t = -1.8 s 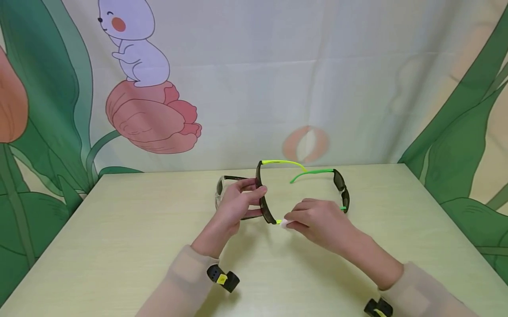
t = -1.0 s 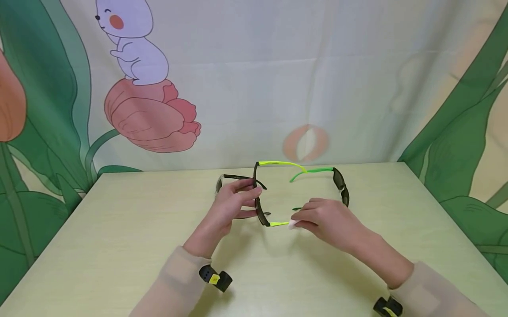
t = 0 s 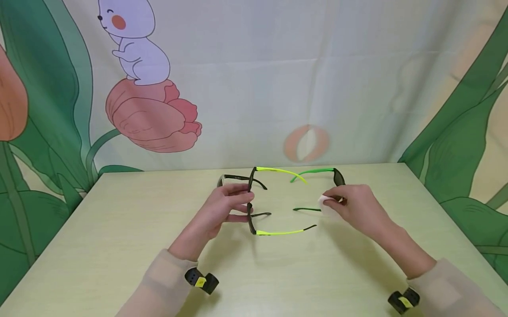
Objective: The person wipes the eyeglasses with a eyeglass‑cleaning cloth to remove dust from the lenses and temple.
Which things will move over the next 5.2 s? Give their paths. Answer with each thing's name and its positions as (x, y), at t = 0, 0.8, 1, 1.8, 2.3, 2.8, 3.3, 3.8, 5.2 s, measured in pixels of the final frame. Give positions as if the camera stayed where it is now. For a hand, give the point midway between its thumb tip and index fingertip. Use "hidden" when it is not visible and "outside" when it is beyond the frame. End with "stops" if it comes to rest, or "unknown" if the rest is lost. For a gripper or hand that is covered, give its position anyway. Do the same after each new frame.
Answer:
black sunglasses with neon yellow temples: (250, 202) (260, 214) (263, 216) (279, 223) (276, 220) (270, 214) (275, 220) (283, 224) (262, 197)
white eyeglass-cleaning cloth: (325, 204) (319, 200) (317, 201) (301, 194) (305, 192) (317, 191) (312, 192) (300, 193) (336, 191)
left hand: (246, 187) (257, 196) (261, 198) (277, 206) (273, 202) (266, 197) (273, 202) (279, 206) (258, 184)
right hand: (309, 198) (303, 191) (301, 192) (287, 190) (292, 188) (303, 188) (298, 186) (291, 190) (319, 186)

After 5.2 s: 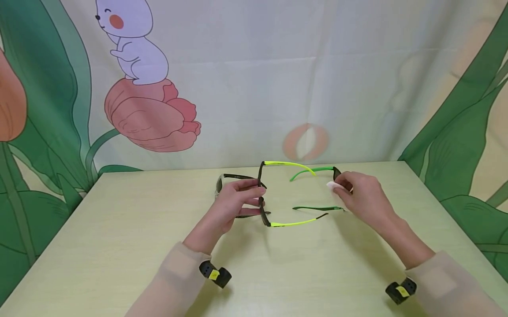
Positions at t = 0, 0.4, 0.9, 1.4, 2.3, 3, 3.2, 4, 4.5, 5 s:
black sunglasses with neon yellow temples: (261, 195) (265, 195) (270, 195) (273, 195) stops
white eyeglass-cleaning cloth: (335, 189) (336, 188) (346, 182) (352, 174) (346, 186) (347, 190) (349, 191) (344, 193) (349, 193) (351, 189)
left hand: (257, 183) (260, 182) (265, 184) (267, 185) (267, 183) (268, 181) (270, 179) (287, 195) (290, 200) (295, 199)
right hand: (318, 185) (321, 184) (329, 176) (335, 168) (332, 176) (332, 179) (334, 179) (329, 183) (332, 182) (334, 177)

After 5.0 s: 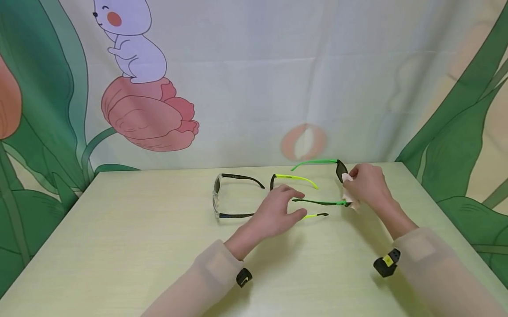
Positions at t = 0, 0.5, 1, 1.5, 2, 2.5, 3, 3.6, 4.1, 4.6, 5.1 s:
black sunglasses with green temples: (345, 183) (330, 182) (317, 184) (311, 183) (307, 178) (303, 171) (303, 166) (296, 165) (301, 174) (295, 174) (294, 175)
white eyeglass-cleaning cloth: (349, 189) (335, 191) (321, 195) (315, 194) (314, 185) (324, 177) (307, 182) (298, 186) (304, 184) (293, 192) (290, 194)
left hand: (293, 199) (299, 201) (302, 204) (299, 206) (293, 197) (286, 191) (285, 190) (281, 190) (279, 199) (275, 200) (274, 201)
right hand: (332, 178) (320, 178) (308, 179) (304, 177) (303, 168) (308, 161) (295, 176) (289, 183) (292, 176) (284, 188) (282, 191)

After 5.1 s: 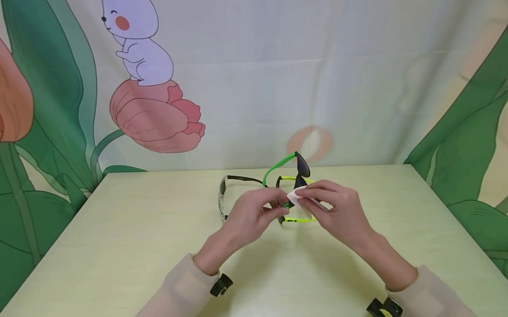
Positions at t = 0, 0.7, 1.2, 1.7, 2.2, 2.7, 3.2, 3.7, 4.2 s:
black sunglasses with green temples: (300, 178) (305, 183) (303, 194) (302, 194) (303, 200) (300, 196) (301, 195) (309, 205) (312, 209)
white eyeglass-cleaning cloth: (297, 197) (307, 193) (295, 212) (292, 216) (306, 213) (294, 219) (312, 205) (320, 200) (326, 197)
left hand: (280, 204) (279, 206) (274, 214) (273, 217) (273, 219) (273, 218) (272, 217) (275, 226) (274, 229)
right hand: (288, 194) (293, 184) (285, 206) (283, 209) (290, 201) (284, 211) (301, 196) (306, 189) (311, 185)

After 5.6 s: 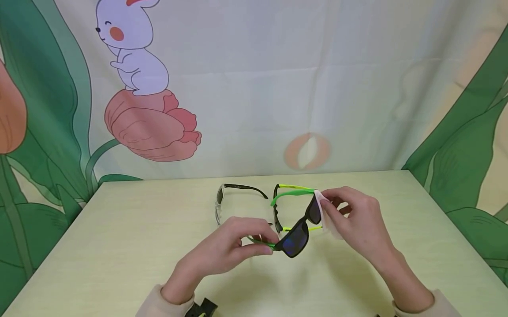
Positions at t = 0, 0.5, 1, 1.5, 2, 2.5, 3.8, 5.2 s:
black sunglasses with green temples: (306, 220) (303, 218) (303, 216) (303, 216) (302, 222) (304, 226) (305, 232) (305, 226)
white eyeglass-cleaning cloth: (326, 214) (322, 218) (318, 218) (326, 213) (320, 216) (304, 223) (306, 235) (308, 231)
left hand: (267, 240) (265, 237) (266, 238) (263, 235) (261, 235) (263, 238) (262, 233) (262, 214)
right hand: (307, 195) (304, 200) (301, 201) (308, 194) (303, 199) (292, 215) (293, 226) (295, 220)

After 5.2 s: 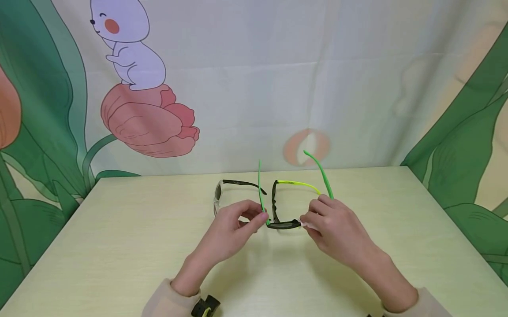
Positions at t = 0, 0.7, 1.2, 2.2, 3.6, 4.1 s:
black sunglasses with green temples: (303, 222) (299, 217) (292, 214) (304, 223) stops
white eyeglass-cleaning cloth: (306, 226) (302, 221) (294, 217) (282, 224) (285, 222) (282, 227)
right hand: (294, 216) (291, 214) (287, 212) (275, 214) (276, 212) (273, 217)

